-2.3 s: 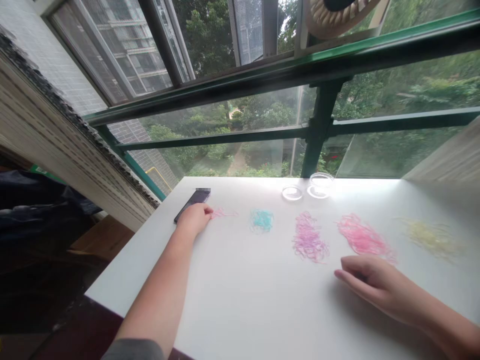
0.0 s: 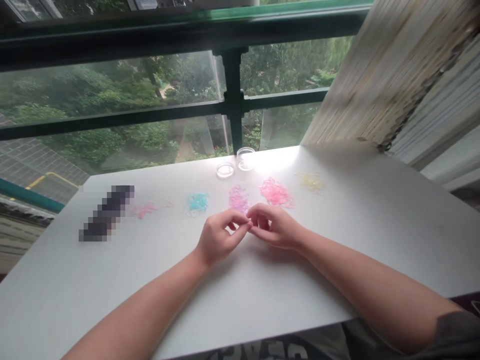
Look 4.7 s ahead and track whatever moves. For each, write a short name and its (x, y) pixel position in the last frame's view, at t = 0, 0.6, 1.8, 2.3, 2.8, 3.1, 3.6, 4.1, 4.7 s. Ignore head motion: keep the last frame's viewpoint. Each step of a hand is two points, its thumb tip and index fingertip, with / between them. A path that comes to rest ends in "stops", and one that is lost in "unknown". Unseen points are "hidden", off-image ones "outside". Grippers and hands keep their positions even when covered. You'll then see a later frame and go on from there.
small yellow rubber band: (250, 222) (247, 227) stops
left hand: (248, 226)/(250, 226) (246, 229)/(237, 226) (241, 230)/(244, 232) (241, 231)/(243, 233) (241, 231)/(243, 231) (240, 231)/(243, 232) (242, 236)/(246, 237) (241, 232)/(244, 234) (243, 232)/(245, 235)
right hand: (251, 231)/(249, 224) (252, 231)/(245, 230) (255, 229)/(255, 231) (255, 234)/(254, 230) (255, 230)/(255, 232) (255, 230)/(254, 232) (254, 231)/(250, 232) stops

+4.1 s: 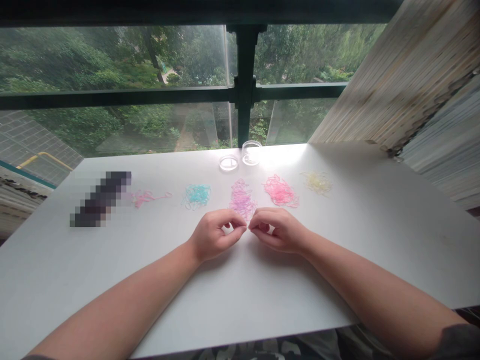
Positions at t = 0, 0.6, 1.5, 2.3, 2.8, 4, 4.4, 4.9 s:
small yellow rubber band: (248, 227) (248, 227) (248, 231) (250, 232) (251, 230) (251, 226) (252, 223) (325, 177)
left hand: (242, 229)/(246, 231) (245, 229)/(247, 232) (247, 232)/(246, 233) (244, 235)/(255, 232) (246, 233)/(252, 230) (243, 228)/(245, 229) (241, 226)/(243, 229) (241, 229)/(241, 228)
right hand: (256, 230)/(252, 233) (254, 229)/(251, 232) (253, 235)/(252, 236) (251, 237)/(254, 238) (251, 237)/(256, 239) (257, 227)/(256, 230) (257, 226)/(255, 229) (325, 177)/(321, 180)

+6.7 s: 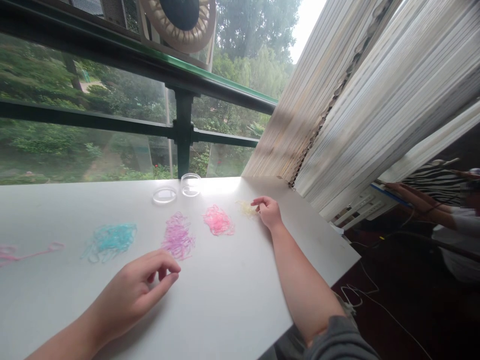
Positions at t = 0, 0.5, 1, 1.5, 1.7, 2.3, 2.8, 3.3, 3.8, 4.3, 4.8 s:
left hand: (176, 273)/(175, 278) (176, 274)/(176, 278) (176, 274)/(176, 278) (176, 273)/(175, 279) (176, 273)/(176, 279) (176, 273)/(176, 279) (176, 273)/(175, 280) (174, 276)/(177, 280) (146, 267)/(152, 264) (50, 255)/(60, 244) (51, 247)/(54, 249)
right hand: (261, 205)/(253, 203) (260, 208)/(251, 205) (259, 206)/(251, 202) (257, 206)/(250, 197) (257, 206)/(251, 195) (256, 206)/(252, 194) (258, 206)/(251, 197) (258, 202)/(254, 197) (212, 246)/(206, 245) (206, 257)/(199, 260) (206, 258)/(200, 262)

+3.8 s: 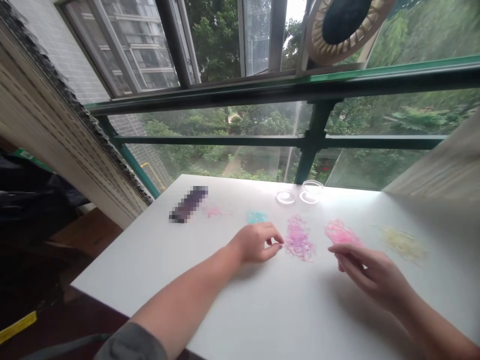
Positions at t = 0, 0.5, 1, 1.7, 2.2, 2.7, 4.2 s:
small pink rubber band: hidden (230, 209) (230, 208) (308, 262) stops
left hand: (277, 246)/(280, 245) (229, 214)/(231, 209) (231, 209)/(231, 211) (302, 262)/(308, 265) (299, 262)/(305, 265) (296, 262)/(302, 264) (295, 260)/(298, 261)
right hand: (339, 259)/(330, 255) (332, 267)/(322, 265) (334, 269)/(325, 268) (315, 276)/(312, 272) (317, 275)/(316, 275) (319, 273)/(316, 276) (318, 271)/(316, 272)

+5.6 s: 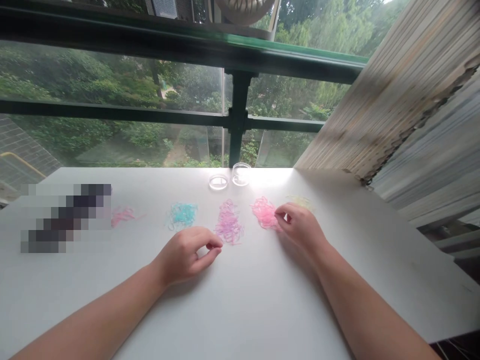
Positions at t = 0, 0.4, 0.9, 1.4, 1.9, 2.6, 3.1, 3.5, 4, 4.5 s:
tangled pale pink rubber bands: hidden hidden hidden hidden hidden (141, 219) (139, 216) (200, 231) (224, 246) (225, 252)
left hand: (215, 248)/(220, 250) (215, 248)/(219, 251) (215, 248)/(219, 252) (215, 249)/(219, 252) (219, 250)/(220, 249) (139, 221)/(139, 219) (136, 217)/(139, 219) (194, 233)/(197, 234) (217, 252)/(220, 252) (218, 256)/(221, 257)
right hand: (281, 217)/(277, 219) (281, 216)/(276, 218) (281, 215)/(274, 215) (279, 217)/(273, 217) (254, 257)/(263, 263) (251, 253)/(262, 260) (252, 251)/(262, 260) (241, 262)/(242, 264) (232, 254)/(230, 250) (231, 254)/(231, 253)

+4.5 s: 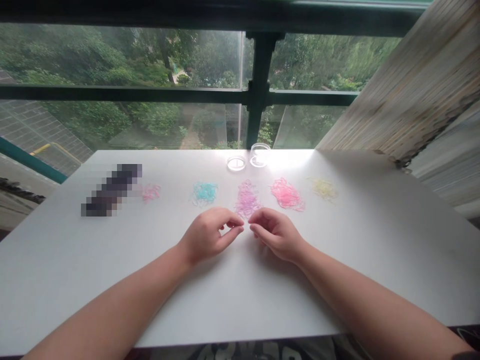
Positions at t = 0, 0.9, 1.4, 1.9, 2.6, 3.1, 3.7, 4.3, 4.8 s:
right hand: (251, 227)/(251, 227) (254, 232)/(252, 235) (255, 235)/(254, 238) (257, 235)/(256, 239) (255, 234)/(254, 237) stops

